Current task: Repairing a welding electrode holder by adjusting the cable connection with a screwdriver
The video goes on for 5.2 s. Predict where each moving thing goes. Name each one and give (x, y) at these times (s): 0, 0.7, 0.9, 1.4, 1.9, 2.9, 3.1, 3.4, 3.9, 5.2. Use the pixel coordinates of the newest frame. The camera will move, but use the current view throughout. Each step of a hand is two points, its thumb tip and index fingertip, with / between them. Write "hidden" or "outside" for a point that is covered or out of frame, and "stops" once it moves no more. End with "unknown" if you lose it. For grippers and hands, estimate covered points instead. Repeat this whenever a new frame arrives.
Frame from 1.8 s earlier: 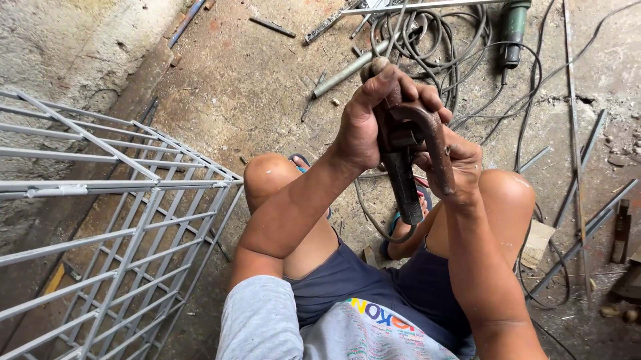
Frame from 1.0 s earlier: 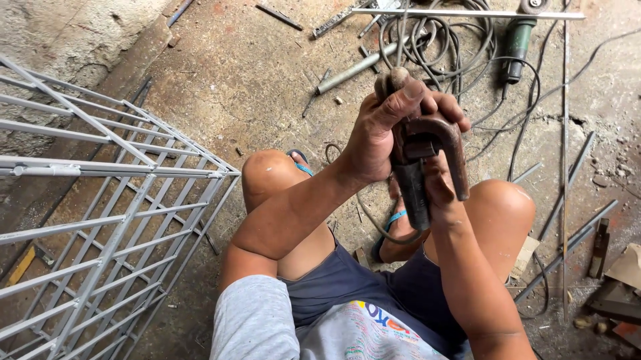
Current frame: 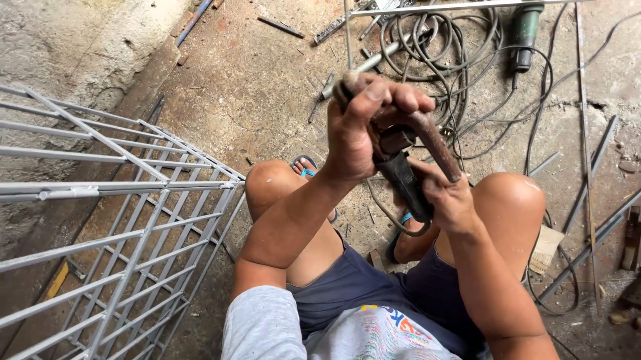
brown and black welding electrode holder: (391, 143) (393, 155) (393, 154) (394, 152) (395, 148) (397, 149) (391, 148) (388, 151) (395, 143) (428, 136)
left hand: (384, 84)/(395, 102) (388, 87)/(396, 103) (385, 87)/(392, 104) (384, 82)/(393, 101) (386, 75)/(395, 93) (372, 65)/(400, 96) (372, 68)/(398, 97) (370, 70)/(394, 100) (377, 60)/(399, 91) (424, 53)/(448, 87)
right hand: (426, 183)/(407, 159) (405, 158)/(409, 166) (408, 160)/(409, 164) (404, 158)/(404, 149) (407, 155)/(407, 151) (418, 164)/(410, 169) (406, 164)/(412, 135) (398, 158)/(401, 152) (403, 155)/(408, 156) (431, 163)/(435, 156)

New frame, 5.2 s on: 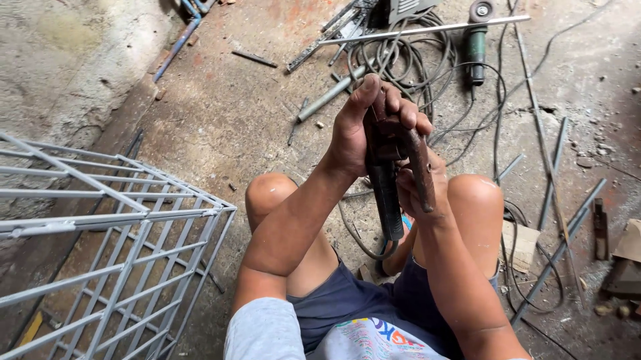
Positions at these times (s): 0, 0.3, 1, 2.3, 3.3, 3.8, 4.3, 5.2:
brown and black welding electrode holder: (388, 150) (383, 153) (370, 147) (377, 166) (371, 167) (371, 164) (367, 166) (345, 183)
left hand: (371, 78)/(396, 105) (366, 82)/(392, 109) (365, 100)/(369, 113) (376, 112)/(378, 127) (370, 113)/(373, 126) (367, 111)/(371, 126) (354, 111)/(364, 126) (333, 130)/(334, 136)
right hand: (396, 175)/(399, 169) (393, 176)/(401, 171) (380, 189)/(401, 131) (398, 216)/(395, 186) (383, 190)/(391, 181) (381, 191)/(384, 171) (388, 188)/(386, 177) (382, 200)/(376, 210)

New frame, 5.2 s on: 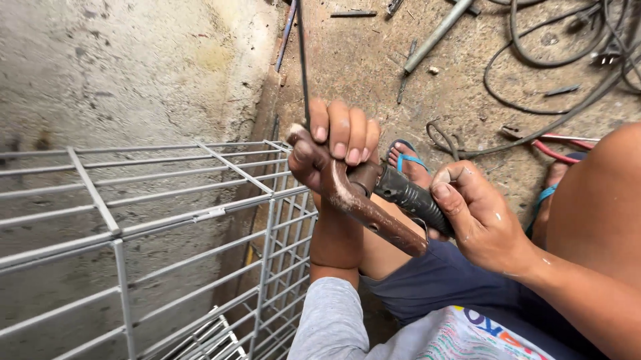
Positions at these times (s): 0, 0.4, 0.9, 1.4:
left hand: (305, 149)/(320, 148) (338, 159)/(336, 150) (341, 151)/(339, 147) (340, 142)/(338, 141)

